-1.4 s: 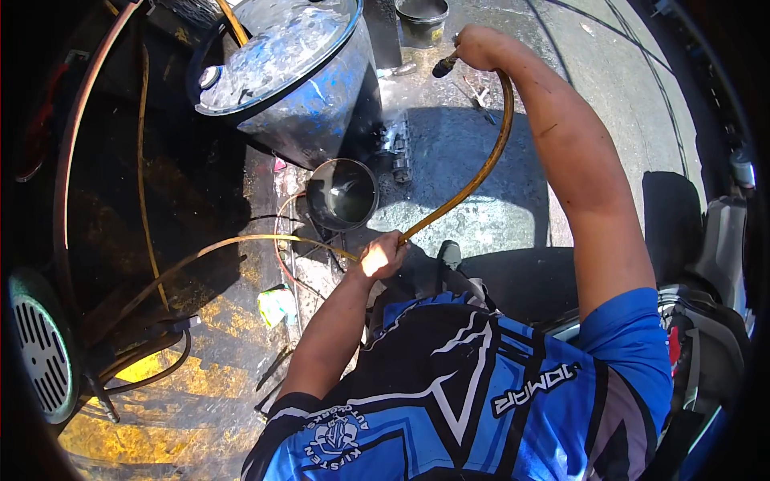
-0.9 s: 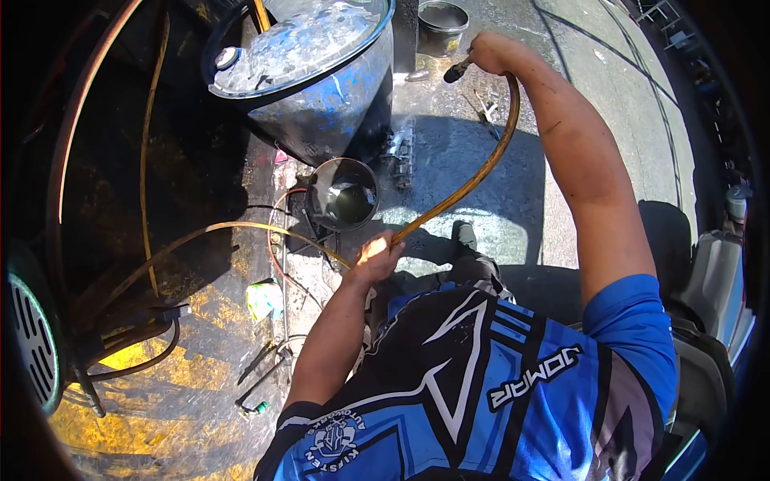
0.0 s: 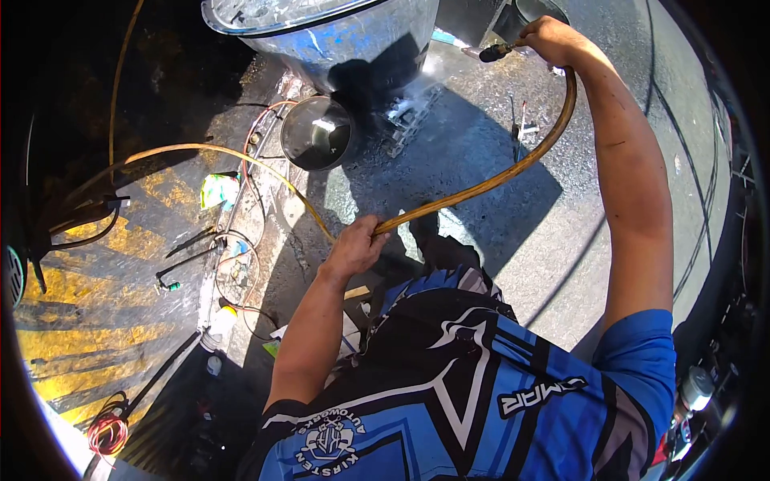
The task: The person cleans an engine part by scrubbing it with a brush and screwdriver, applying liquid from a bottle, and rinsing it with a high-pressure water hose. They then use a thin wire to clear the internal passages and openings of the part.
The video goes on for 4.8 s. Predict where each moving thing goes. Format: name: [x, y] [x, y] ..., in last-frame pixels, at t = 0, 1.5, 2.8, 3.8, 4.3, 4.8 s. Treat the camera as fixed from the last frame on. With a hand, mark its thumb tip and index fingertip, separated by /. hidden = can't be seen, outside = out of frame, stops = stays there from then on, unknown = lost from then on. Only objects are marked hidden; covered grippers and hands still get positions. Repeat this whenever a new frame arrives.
yellow pressure hose with nozzle: [403, 218] [403, 200] stops
left hand: [385, 233]/[381, 225] [376, 225]/[368, 212] [386, 220]/[378, 208] stops
right hand: [529, 42]/[521, 35] [506, 26]/[502, 26] [510, 23]/[503, 24] [496, 19]/[486, 21] stops

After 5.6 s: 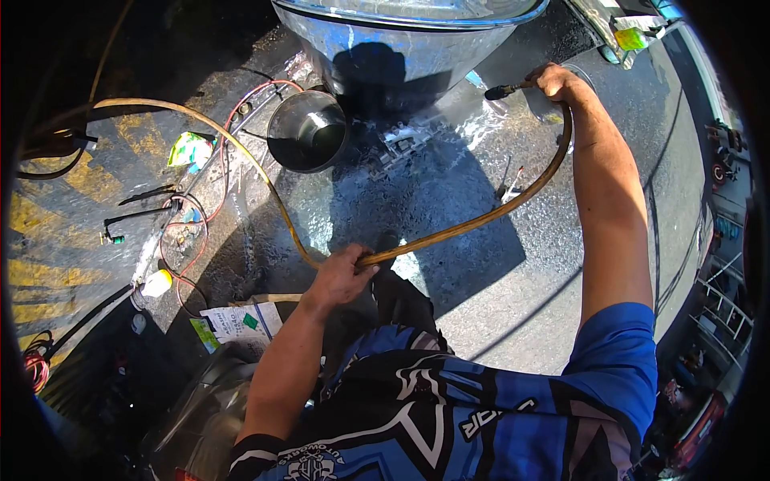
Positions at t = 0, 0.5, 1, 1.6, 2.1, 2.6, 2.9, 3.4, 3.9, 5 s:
yellow pressure hose with nozzle: [391, 253] [393, 251] [378, 258] [371, 259] [382, 221] [423, 183] [435, 163] [429, 168] [406, 203] [269, 295]
left hand: [372, 268]/[365, 253] [377, 264]/[370, 248] [359, 271]/[352, 258] [346, 275]/[340, 262] [427, 80]/[417, 36] [432, 29]/outside [427, 30]/outside [429, 29]/outside [441, 28]/outside [192, 295]/[190, 291]
right hand: [542, 85]/[534, 82] [540, 92]/[531, 89] [514, 100]/[509, 99] [493, 98]/[493, 103] [499, 103]/[499, 102] [503, 97]/[498, 96] [500, 92]/[495, 91] [489, 95]/[487, 94] [489, 110]/[486, 110] [420, 265]/[427, 254]

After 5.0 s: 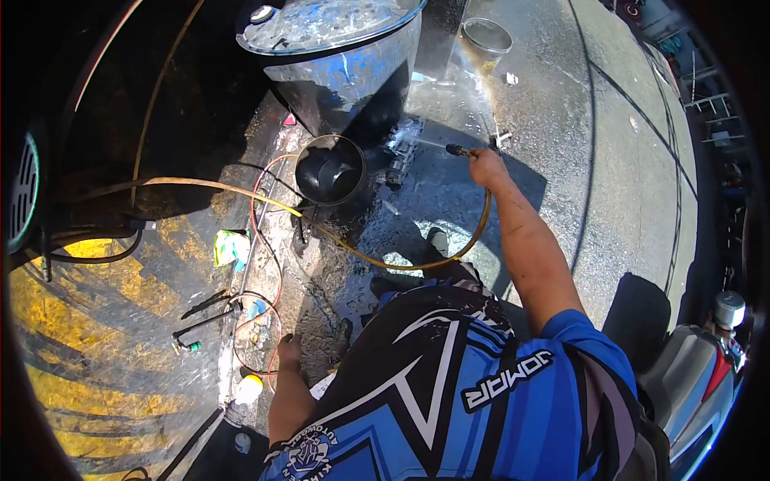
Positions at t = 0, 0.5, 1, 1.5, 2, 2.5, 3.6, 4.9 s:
yellow pressure hose with nozzle: [379, 263] [363, 244] [291, 264] [268, 284] [282, 266] [240, 265] [235, 216] [240, 183]
left hand: [299, 333]/[294, 335] [296, 319]/[291, 321] [219, 297]/[215, 293] [227, 307]/[221, 295] [298, 321]/[300, 303] [279, 282]/[285, 280] [169, 69]/[170, 82] [186, 113]/[192, 130]
right hand: [472, 158]/[471, 154] [466, 148]/[466, 146] [354, 257]/[367, 246] [338, 285]/[350, 276] [336, 276]/[349, 270] [298, 246]/[318, 239] [286, 62]/[283, 47] unknown

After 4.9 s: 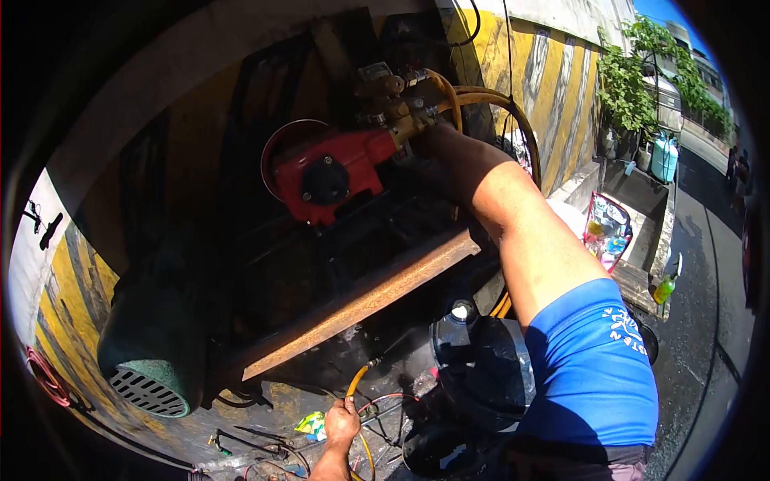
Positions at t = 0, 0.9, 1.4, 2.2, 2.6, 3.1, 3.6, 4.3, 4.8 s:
yellow pressure hose with nozzle: [359, 435] [356, 445] [401, 399] [444, 424] [444, 407] stops
silver metal engine manifold: [510, 448] [510, 448] [510, 448] [510, 448] [510, 448] [511, 447] [538, 448] [641, 414] [622, 423]
left hand: [349, 397]/[346, 407] [341, 411]/[341, 417] [447, 317]/[438, 317] [506, 400]/[496, 380] [527, 471]/[525, 460] [501, 445]/[500, 445] [546, 446]/[543, 443] [637, 423]/[642, 408] [590, 450]/[597, 441]
right hand: [421, 157]/[414, 149] [433, 170]/[423, 165] [593, 291]/[589, 258] outside outside outside outside [688, 402]/[681, 394] [683, 412]/[677, 399]

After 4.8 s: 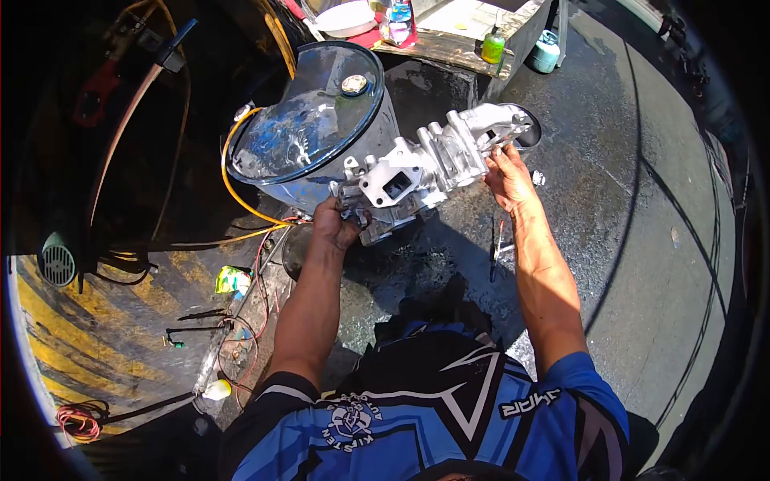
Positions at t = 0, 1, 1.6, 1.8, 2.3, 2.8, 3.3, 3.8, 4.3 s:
silver metal engine manifold: [423, 172] [359, 191] [427, 205] [424, 219] [422, 237] stops
left hand: [343, 193]/[357, 184] [272, 218]/[289, 204] [362, 201]/[376, 201] [380, 210]/[383, 213] [398, 229]/[399, 231] [400, 236]/[402, 239] [395, 230]/[397, 233] [432, 241]/[422, 224] [425, 243]/[428, 238]
right hand: [495, 148]/[491, 136] [433, 153]/[425, 137] [477, 170]/[472, 180] [498, 173]/[501, 178] [519, 256]/[528, 258] [505, 270]/[513, 269] [490, 266]/[500, 264] [498, 263]/[499, 258] [502, 258]/[504, 253]

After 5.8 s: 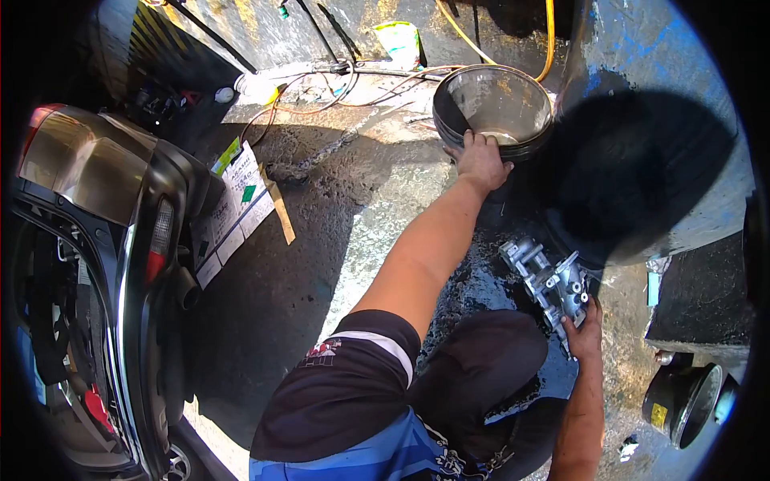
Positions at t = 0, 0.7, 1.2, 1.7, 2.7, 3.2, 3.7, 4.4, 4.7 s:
silver metal engine manifold: [553, 286] [550, 280] [560, 282] [554, 281] [583, 325] [585, 337] [578, 327] stops
black plastic bucket: [493, 117] [466, 126] [429, 137] stops
left hand: [508, 166]/[489, 141] [450, 151]/[440, 135] [410, 178]/[402, 164] [428, 187]/[406, 157] [585, 327]/[617, 291] [564, 341]/[592, 321] [565, 350]/[592, 325] [569, 345]/[598, 320] [570, 342]/[602, 307]
right hand: [569, 320]/[592, 294] [569, 320]/[588, 300] [570, 319]/[591, 299] [571, 320]/[589, 299] [567, 360]/[588, 340] [565, 363]/[575, 339] [552, 356]/[566, 337] [561, 347]/[572, 333] [562, 350]/[575, 333]

